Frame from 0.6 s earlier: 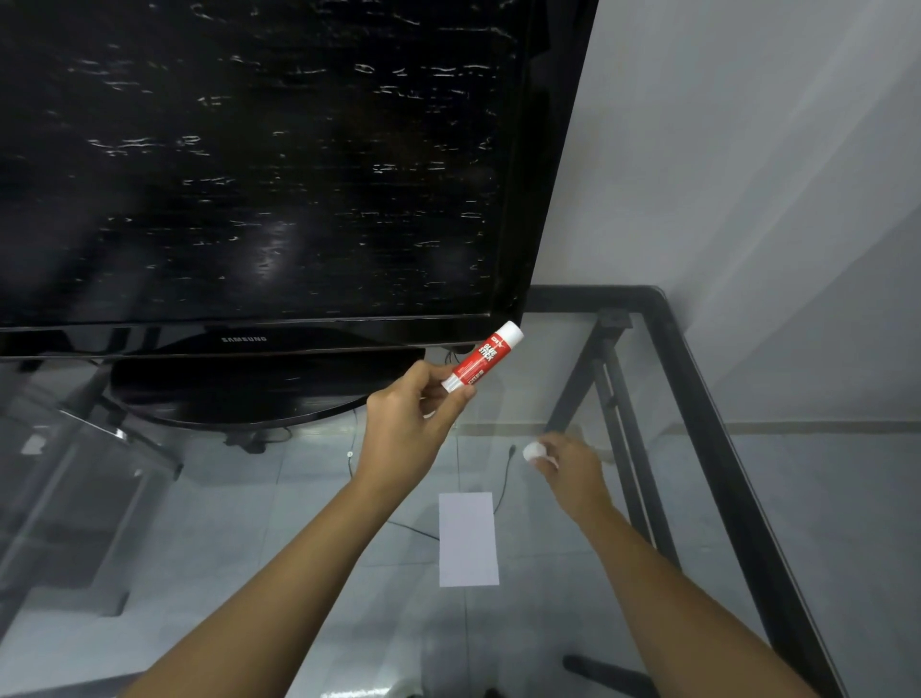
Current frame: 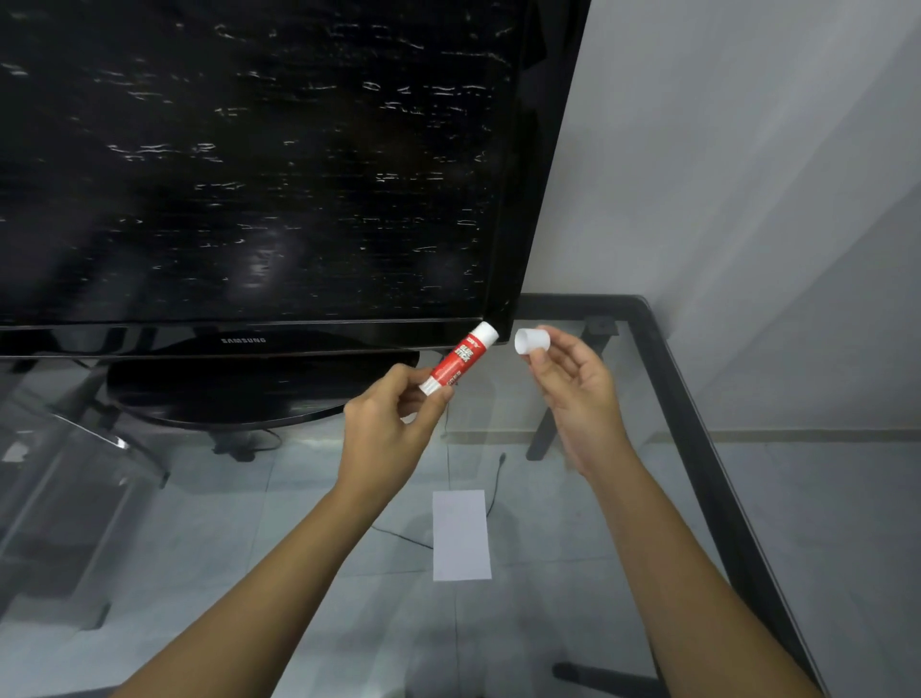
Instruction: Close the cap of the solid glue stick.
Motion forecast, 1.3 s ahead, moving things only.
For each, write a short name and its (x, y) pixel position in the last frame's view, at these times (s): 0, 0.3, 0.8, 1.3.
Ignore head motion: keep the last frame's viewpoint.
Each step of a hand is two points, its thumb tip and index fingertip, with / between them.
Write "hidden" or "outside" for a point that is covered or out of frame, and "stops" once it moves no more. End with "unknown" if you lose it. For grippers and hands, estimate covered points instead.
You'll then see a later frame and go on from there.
red and white glue stick: (459, 358) (472, 372) (474, 373) (496, 458)
white glue stick cap: (532, 341) (525, 341) (510, 342) (512, 435)
left hand: (451, 394)/(434, 378) (461, 412)/(446, 387) (464, 412)/(446, 386) (429, 471)/(429, 446)
right hand: (530, 353)/(536, 328) (520, 357)/(526, 330) (510, 354)/(515, 319) (500, 442)/(500, 436)

